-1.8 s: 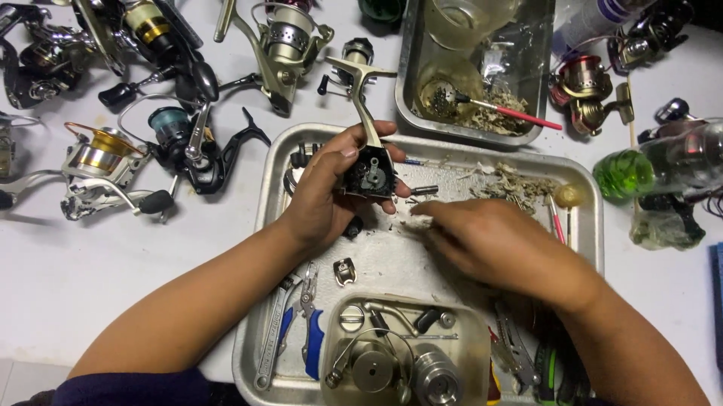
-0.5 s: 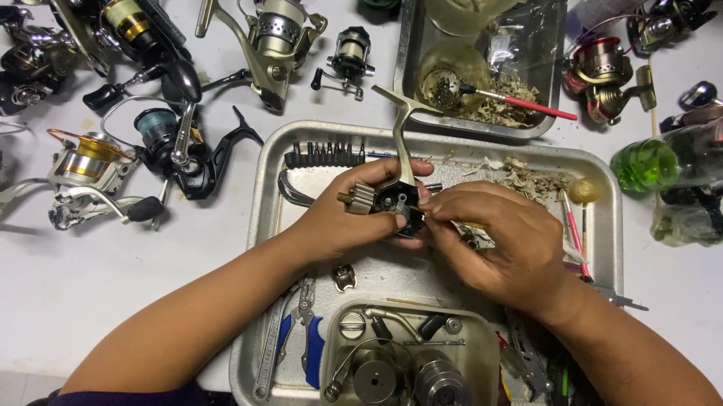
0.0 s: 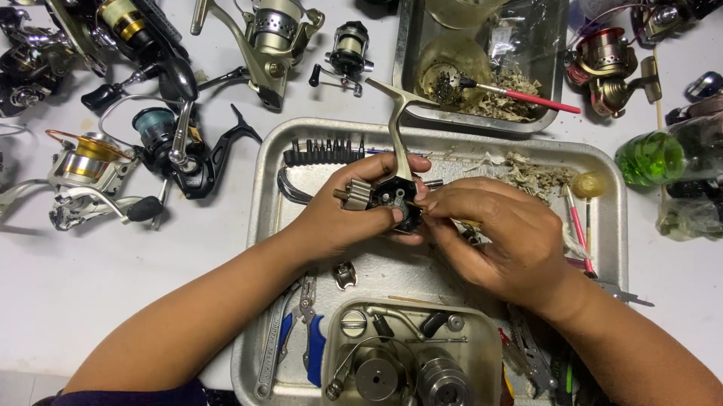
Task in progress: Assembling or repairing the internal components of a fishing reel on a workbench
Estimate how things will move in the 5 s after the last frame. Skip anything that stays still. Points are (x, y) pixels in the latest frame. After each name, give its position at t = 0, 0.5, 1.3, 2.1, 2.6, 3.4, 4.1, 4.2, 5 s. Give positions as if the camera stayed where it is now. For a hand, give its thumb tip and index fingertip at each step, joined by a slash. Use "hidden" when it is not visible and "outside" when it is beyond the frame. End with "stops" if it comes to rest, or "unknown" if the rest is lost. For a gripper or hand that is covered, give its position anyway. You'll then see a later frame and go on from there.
left hand: (411, 214)/(427, 171) (409, 215)/(430, 175) (409, 209)/(425, 170) (414, 218)/(428, 178) (412, 215)/(425, 172) (410, 214)/(423, 172) (386, 181)/(423, 166) stops

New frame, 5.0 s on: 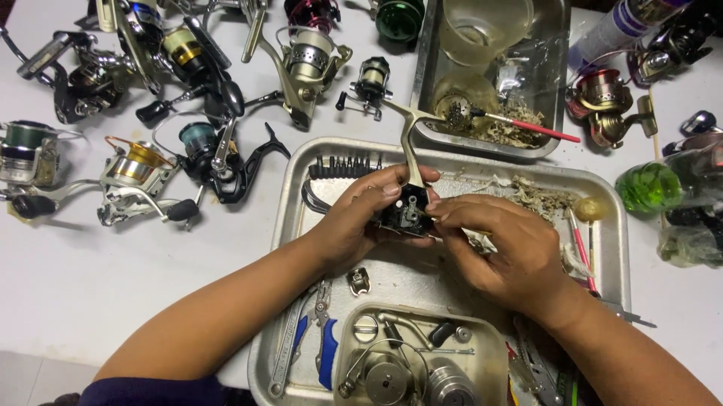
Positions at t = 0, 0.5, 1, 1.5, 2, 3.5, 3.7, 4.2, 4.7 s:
left hand: (403, 187)/(435, 177) (405, 192)/(437, 180) (406, 190)/(437, 180) (404, 190)/(436, 177) (405, 188)/(436, 177) (412, 194)/(438, 176) stops

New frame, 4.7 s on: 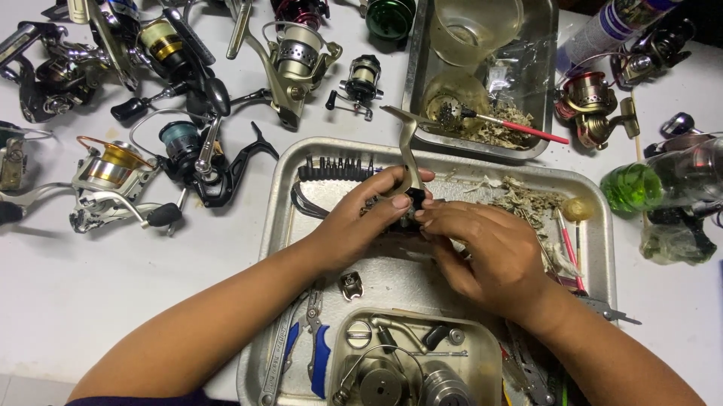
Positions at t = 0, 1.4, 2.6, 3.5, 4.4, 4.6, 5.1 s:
open fishing reel body with silver stem: (409, 204) (413, 218) (412, 213) (405, 205) stops
thin wooden pick: hidden (424, 242) hidden (434, 237) (434, 234) (511, 221) (460, 229)
left hand: (406, 198)/(430, 176) (409, 194)/(442, 192) (407, 195)/(439, 182) (407, 215)/(424, 181) (407, 217)/(424, 182) (406, 202)/(426, 180) (396, 179)/(428, 180)
right hand: (431, 235)/(429, 230) (425, 233)/(425, 225) (426, 233)/(431, 221) (431, 252)/(433, 245) (441, 250)/(445, 238) (490, 223)/(488, 216) (495, 208)/(473, 198)

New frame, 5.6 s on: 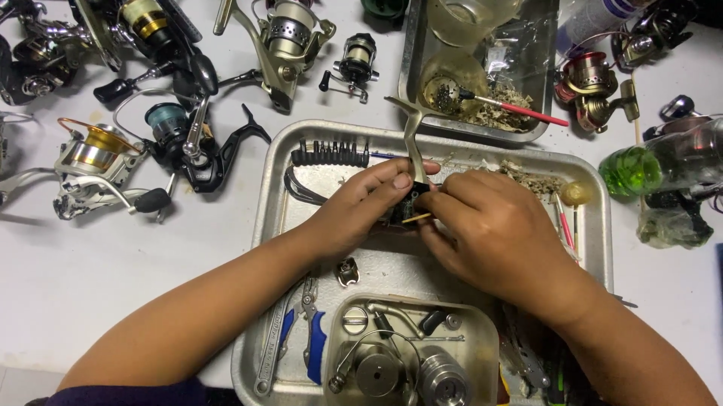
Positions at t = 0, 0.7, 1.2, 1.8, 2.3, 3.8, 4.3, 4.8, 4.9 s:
thin wooden pick: (418, 218) (410, 214) hidden hidden (457, 190) (488, 205) (455, 214) stops
small grey metal slider block: hidden hidden (433, 220) (468, 188) (447, 200) (443, 183) stops
left hand: (409, 177)/(439, 167) (407, 176)/(436, 167) (400, 166)/(430, 166) (395, 159)/(431, 165) (399, 167)/(434, 174) (398, 173)/(429, 171) stops
right hand: (425, 219)/(429, 203) (429, 211)/(431, 203) (443, 215)/(442, 207) (481, 189)/(475, 185) (467, 195)/(470, 186) (463, 208)/(459, 197) (436, 218)/(429, 200) stops

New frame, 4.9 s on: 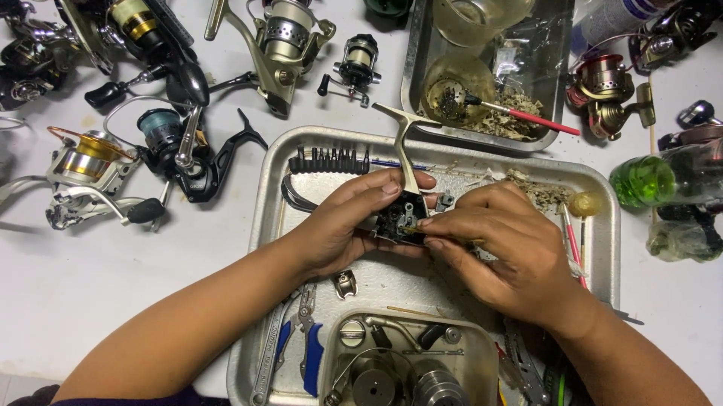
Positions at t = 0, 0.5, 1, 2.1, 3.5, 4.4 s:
thin wooden pick: (452, 237) (453, 238) (453, 239) hidden (431, 227) hidden

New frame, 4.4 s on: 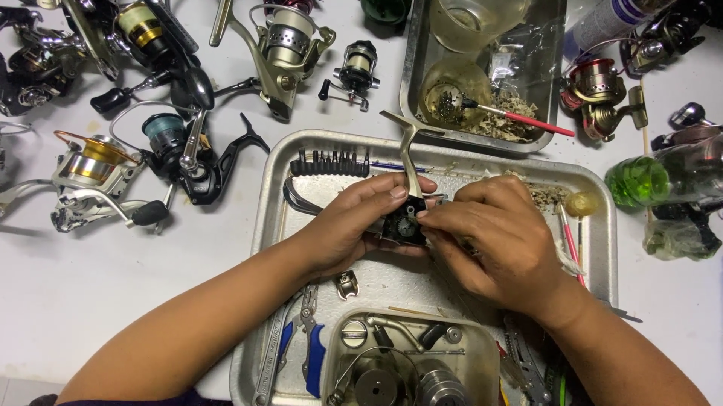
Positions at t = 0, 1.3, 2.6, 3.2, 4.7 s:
right hand: (427, 227)/(425, 217) (429, 240)/(423, 226) (460, 243)/(450, 231) (452, 234)/(447, 216) (437, 238)/(435, 228)

